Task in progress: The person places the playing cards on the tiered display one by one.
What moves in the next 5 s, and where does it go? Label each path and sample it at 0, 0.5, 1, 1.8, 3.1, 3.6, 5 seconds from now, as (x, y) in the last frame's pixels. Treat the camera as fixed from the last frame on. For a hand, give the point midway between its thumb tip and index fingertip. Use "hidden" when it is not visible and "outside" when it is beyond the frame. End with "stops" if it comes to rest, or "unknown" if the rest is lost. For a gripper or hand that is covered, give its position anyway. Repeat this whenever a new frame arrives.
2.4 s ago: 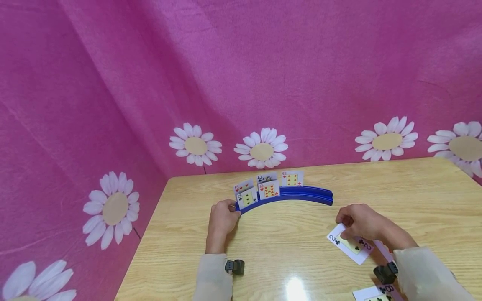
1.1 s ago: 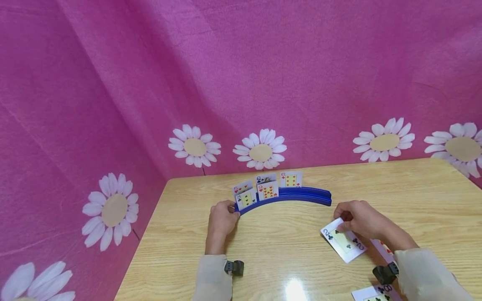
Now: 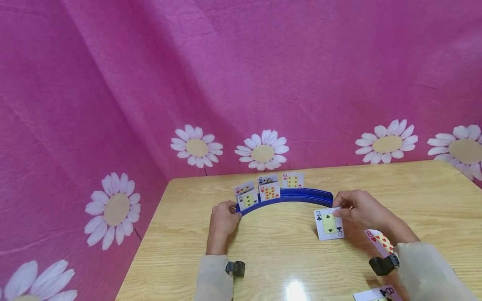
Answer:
two of clubs playing card: (329, 224) (323, 215) (320, 210) (314, 201) (299, 190) (295, 188) (294, 190)
right hand: (333, 209) (330, 203) (327, 200) (322, 194) (307, 184) (304, 183) (300, 185)

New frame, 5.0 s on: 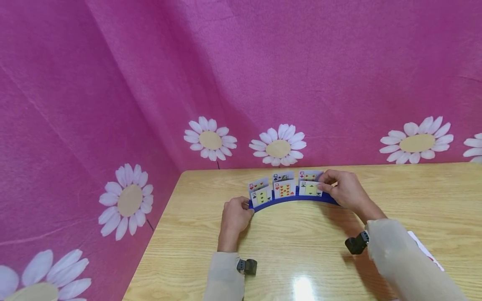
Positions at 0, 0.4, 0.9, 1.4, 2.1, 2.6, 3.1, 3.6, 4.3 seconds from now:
right hand: (318, 184) (322, 183) (328, 187) (334, 199) (344, 212) (350, 219) (357, 229) (358, 247) (363, 266)

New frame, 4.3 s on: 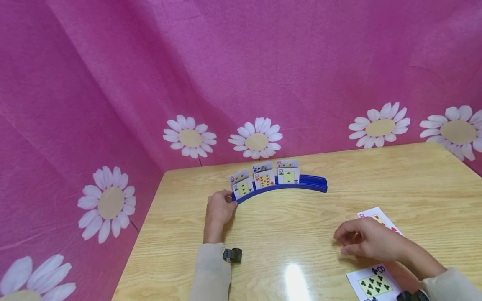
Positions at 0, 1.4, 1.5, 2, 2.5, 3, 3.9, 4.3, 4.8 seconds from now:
eight of clubs playing card: (374, 286) (374, 286) (374, 286) (366, 279) (365, 277) (364, 277) (361, 272) (359, 267) (358, 257)
right hand: (336, 242) (346, 269) (346, 269) (342, 263) (340, 262) (338, 264) (334, 258) (332, 251) (338, 238)

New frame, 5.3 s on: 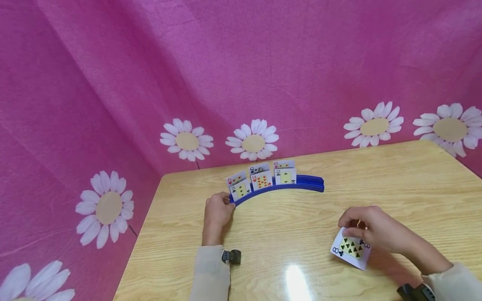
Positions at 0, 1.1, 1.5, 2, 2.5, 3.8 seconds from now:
eight of clubs playing card: (351, 247) (338, 235) (333, 229) (328, 215) (324, 202) (317, 176)
right hand: (340, 227) (345, 220) (342, 217) (338, 206) (335, 193) (327, 169)

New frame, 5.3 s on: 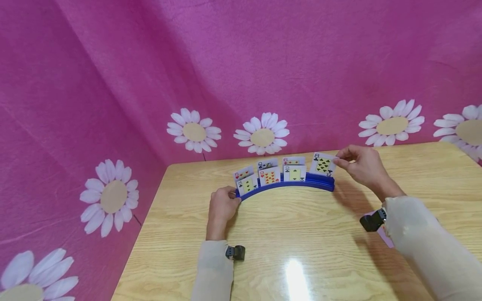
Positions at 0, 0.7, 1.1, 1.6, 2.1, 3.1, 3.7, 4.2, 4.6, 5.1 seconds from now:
right hand: (334, 160) (331, 161) (330, 163) (334, 167) (341, 175) (355, 190) (365, 198) (373, 202) (377, 205) (383, 210)

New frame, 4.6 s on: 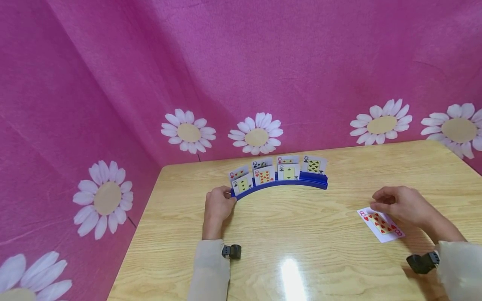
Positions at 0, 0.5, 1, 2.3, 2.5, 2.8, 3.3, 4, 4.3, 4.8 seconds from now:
eight of hearts playing card: (380, 224) (380, 224) (380, 224) (379, 226) (378, 225) (375, 223) (366, 218) (354, 205) (351, 199) (345, 193)
right hand: (368, 202) (374, 206) (371, 207) (369, 208) (369, 208) (367, 205) (363, 202) (360, 195) (360, 190) (354, 185)

